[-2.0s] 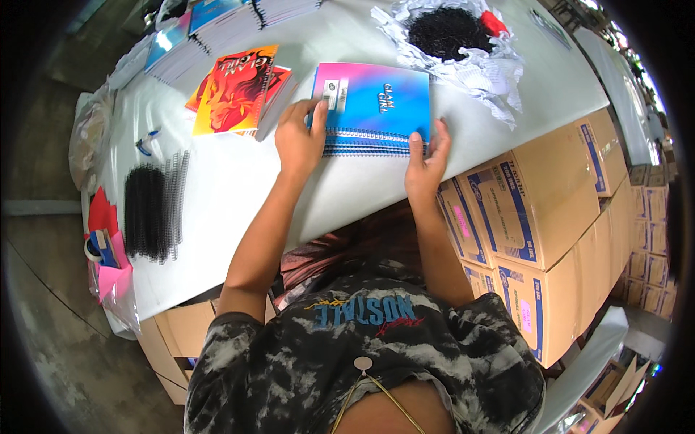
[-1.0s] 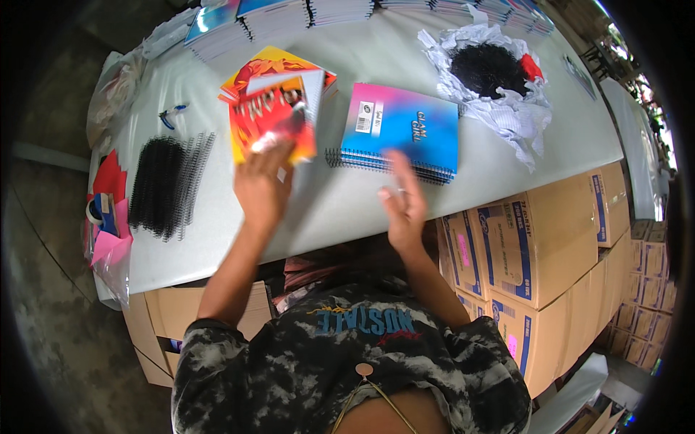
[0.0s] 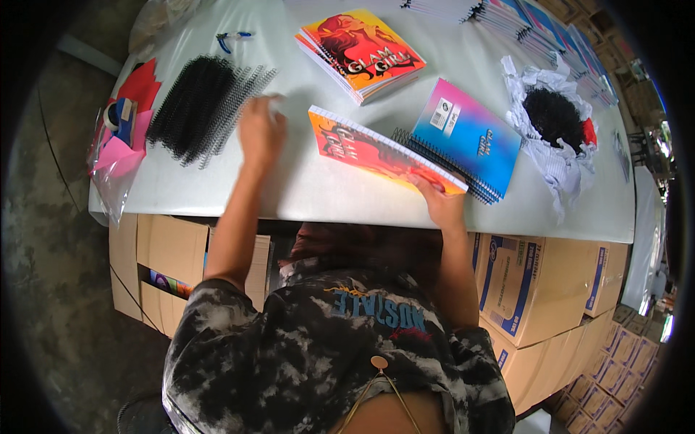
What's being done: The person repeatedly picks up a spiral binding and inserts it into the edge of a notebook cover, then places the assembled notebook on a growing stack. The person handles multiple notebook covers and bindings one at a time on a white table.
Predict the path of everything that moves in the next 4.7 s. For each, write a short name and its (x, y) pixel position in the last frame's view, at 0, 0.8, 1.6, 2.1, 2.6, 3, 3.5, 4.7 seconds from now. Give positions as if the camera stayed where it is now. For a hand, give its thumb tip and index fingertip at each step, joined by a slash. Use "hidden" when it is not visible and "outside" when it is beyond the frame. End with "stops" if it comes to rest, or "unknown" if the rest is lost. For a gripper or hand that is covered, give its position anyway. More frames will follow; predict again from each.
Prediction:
notebook with orange front and blue back: (380, 154) (379, 151) (372, 159) (364, 175) (352, 182) (359, 183) (352, 177) (345, 170)
black spiral binding coil: hidden (303, 107) (304, 112) (276, 104) (290, 130) (286, 126) (290, 120) (322, 150)
left hand: (279, 117)/(279, 106) (299, 98)/(299, 128) (304, 121)/(306, 106) (320, 200)/(306, 130) (318, 188)/(276, 114) (334, 223)/(330, 153) (339, 206)/(325, 130) (377, 235)/(379, 156)
right hand: (410, 179)/(410, 164) (415, 171)/(415, 150) (410, 178)/(402, 159) (393, 188)/(388, 167) (379, 200)/(377, 176) (380, 204)/(380, 178) (375, 194)/(377, 169) (357, 193)/(361, 156)

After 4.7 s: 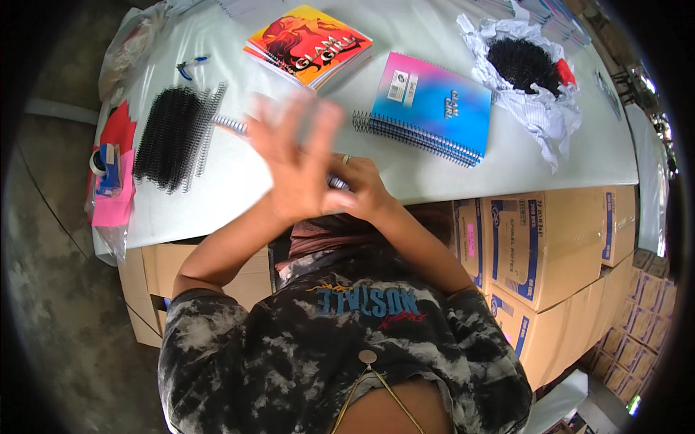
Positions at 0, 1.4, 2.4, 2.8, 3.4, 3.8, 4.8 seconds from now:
notebook with orange front and blue back: (304, 163) (382, 182) (427, 97) (434, 92) stops
black spiral binding coil: (277, 150) (421, 165) (415, 136) (415, 128) (428, 127) stops
left hand: (352, 220)/(331, 142) (362, 140)/(362, 130) (368, 95)/(367, 88) (378, 92)/(375, 74) (341, 87)/(347, 100) (336, 89)/(341, 102) (346, 93)/(343, 101)
right hand: (324, 183)/(316, 146) (378, 153)/(393, 140) (470, 129)/(481, 125) (470, 123)/(477, 118) (473, 150)/(482, 155) (414, 374)/(403, 368) outside/(317, 420)

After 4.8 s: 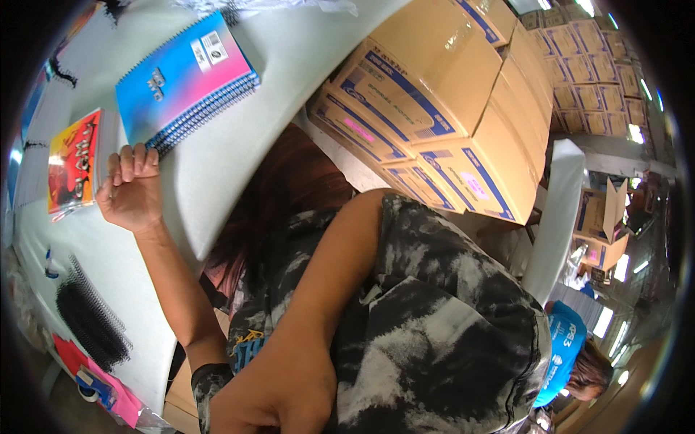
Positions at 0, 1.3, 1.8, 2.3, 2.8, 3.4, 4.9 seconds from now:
notebook with orange front and blue back: (74, 161) (161, 182) (162, 196) (152, 178) (155, 186) (159, 198) (161, 207)
black spiral binding coil: hidden hidden hidden (92, 266) (117, 317) (99, 327) (90, 276)
left hand: (105, 184)/(114, 185) (132, 241)/(115, 230) (94, 282)/(88, 285) (84, 281)/(99, 269) (78, 267)/(89, 266) (83, 280)/(90, 266) (90, 270)/(73, 262)
right hand: outside (165, 184)/(152, 169) (169, 192)/(149, 187) (157, 175)/(138, 165) (159, 179)/(138, 176) (166, 186)/(145, 183) (172, 191)/(143, 201)

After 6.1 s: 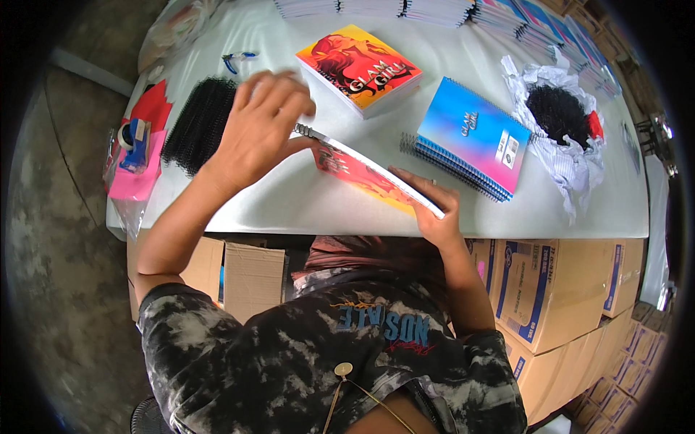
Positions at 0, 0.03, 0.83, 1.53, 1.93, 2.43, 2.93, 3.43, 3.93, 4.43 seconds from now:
notebook with orange front and blue back: (369, 176) (369, 177) (364, 197) (355, 197) (354, 177) (350, 181) (355, 206) (348, 208) (405, 146) (477, 135)
black spiral binding coil: (302, 130) (298, 129) (290, 145) (321, 173) (316, 131) (334, 146) (362, 171) (354, 170) (458, 194) (468, 165)
left hand: (314, 142)/(305, 104) (320, 148)/(308, 103) (348, 222)/(322, 157) (353, 222)/(352, 151) (381, 223)/(367, 157) (375, 239)/(389, 186) (348, 184)/(351, 155) (335, 172)/(342, 161) (355, 118)/(338, 80) (428, 129)/(421, 124)
right hand: (407, 191)/(397, 172) (407, 192)/(397, 172) (391, 207)/(388, 185) (383, 207)/(376, 186) (380, 203)/(377, 176) (375, 203)/(375, 173) (348, 207)/(355, 133) (351, 178)/(357, 168) (472, 146)/(496, 127) (506, 181)/(518, 174)

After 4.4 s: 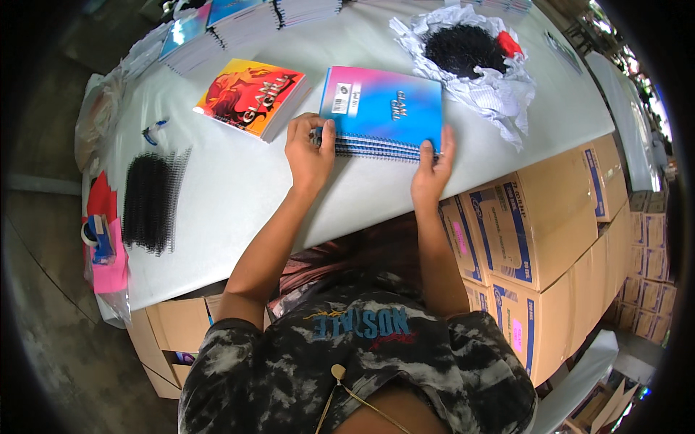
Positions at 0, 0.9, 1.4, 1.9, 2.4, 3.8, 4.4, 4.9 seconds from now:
notebook with orange front and blue back: (250, 97) (240, 159) (277, 185) (281, 182) (284, 175) (281, 180) (278, 186) (279, 192)
black spiral binding coil: (380, 142) (366, 144) stops
black spiral binding coil: hidden hidden hidden hidden (182, 165) (189, 181) (182, 243) (205, 185)
left hand: (330, 124)/(322, 123) (137, 207)/(148, 178) (242, 206)/(237, 190) (214, 193)/(212, 183) (186, 173)/(194, 174) (190, 184)/(197, 193) (192, 175)/(196, 185) (202, 196)/(197, 175)
right hand: (429, 140)/(442, 127) (298, 208)/(281, 205) (318, 179)/(313, 163) (314, 183)/(302, 162) (315, 174)/(304, 154) (314, 181)/(303, 162) (315, 190)/(299, 174) (316, 193)/(295, 178)

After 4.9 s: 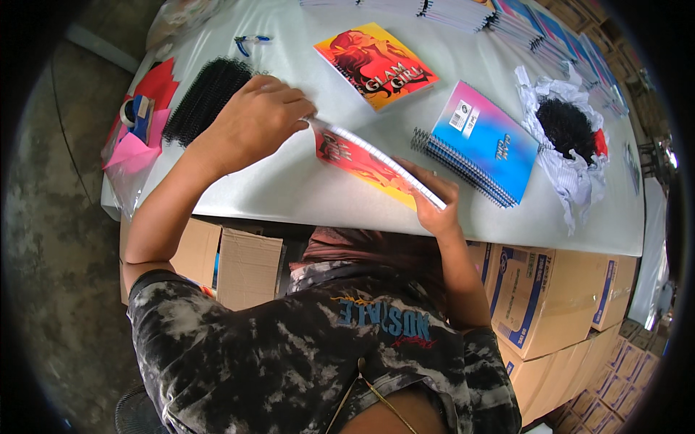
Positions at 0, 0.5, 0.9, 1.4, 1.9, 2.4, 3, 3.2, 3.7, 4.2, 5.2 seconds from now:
notebook with orange front and blue back: (372, 165) (363, 185) (366, 184) (365, 195) (374, 182) (302, 207) (387, 158) (369, 169) (349, 169) (362, 171) (363, 147)
black spiral binding coil: (307, 119) (289, 130) (266, 119) (324, 164) (326, 126) (256, 201) (305, 85) (303, 99) (297, 133) (317, 118) (367, 140)
left hand: (298, 129)/(306, 106) (333, 182)/(305, 103) (339, 195)/(303, 124) (339, 189)/(298, 105) (367, 221)/(356, 141) outside (392, 114)/(365, 94) (362, 171)/(337, 81) (353, 225)/(344, 146) (376, 215)/(366, 137) (398, 257)/(403, 193)
right hand: (408, 184)/(400, 161) (393, 203)/(392, 178) (388, 211)/(390, 185) (388, 206)/(388, 182) (396, 197)/(398, 174) (320, 231)/(308, 210) (407, 175)/(406, 154) (402, 189)/(397, 163) (382, 200)/(375, 176) (389, 197)/(388, 171) (379, 193)/(394, 155)

